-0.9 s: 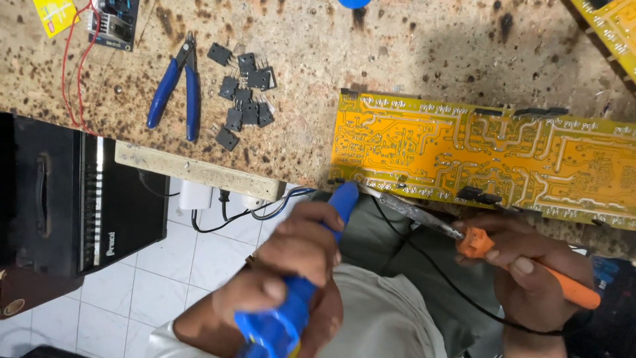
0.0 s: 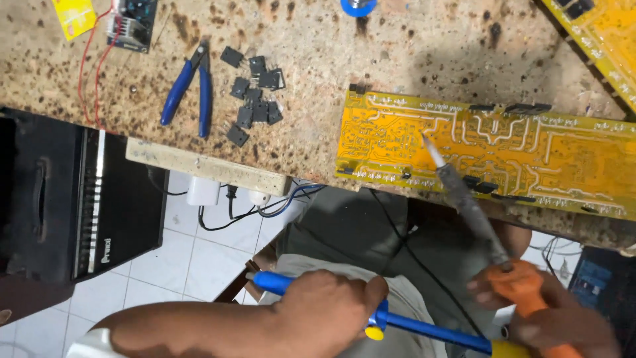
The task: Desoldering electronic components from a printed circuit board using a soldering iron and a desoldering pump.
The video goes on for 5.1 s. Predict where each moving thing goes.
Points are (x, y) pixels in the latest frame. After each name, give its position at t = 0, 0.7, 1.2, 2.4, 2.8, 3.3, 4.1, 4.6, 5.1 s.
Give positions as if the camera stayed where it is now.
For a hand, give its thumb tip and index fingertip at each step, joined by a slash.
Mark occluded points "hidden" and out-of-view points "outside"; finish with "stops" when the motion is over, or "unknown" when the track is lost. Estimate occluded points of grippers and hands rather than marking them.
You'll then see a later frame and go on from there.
blue and yellow desoldering pump: (383, 316) (375, 303) (311, 207) (314, 193) stops
orange-handled soldering iron: (512, 278) (496, 286) (463, 254) (470, 245) (472, 240) (474, 231) (471, 231) (462, 255) (474, 244)
left hand: (363, 315)/(363, 294) (374, 314)/(382, 289) (337, 198)/(324, 177) (341, 182)/(333, 172) stops
right hand: (528, 355)/(518, 326) (521, 315)/(489, 277) (486, 274)/(469, 266) (506, 269)/(480, 273) (503, 259)/(482, 263) (510, 251)/(492, 248) (505, 238)/(481, 249) (483, 294)/(466, 286) (511, 273)/(485, 286)

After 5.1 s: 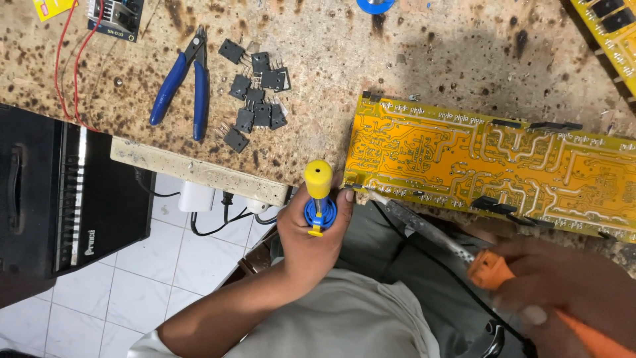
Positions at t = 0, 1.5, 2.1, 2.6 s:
blue and yellow desoldering pump: (319, 205) (298, 296) (300, 307) (241, 334)
orange-handled soldering iron: (487, 268) (490, 261) (478, 263) (573, 295)
left hand: (347, 194)/(341, 179) (322, 355)/(265, 329) (336, 341)/(284, 326) outside/(243, 309)
right hand: (529, 307)/(495, 312) (530, 281)/(505, 289) (519, 291)/(489, 292) (554, 312)/(540, 278)

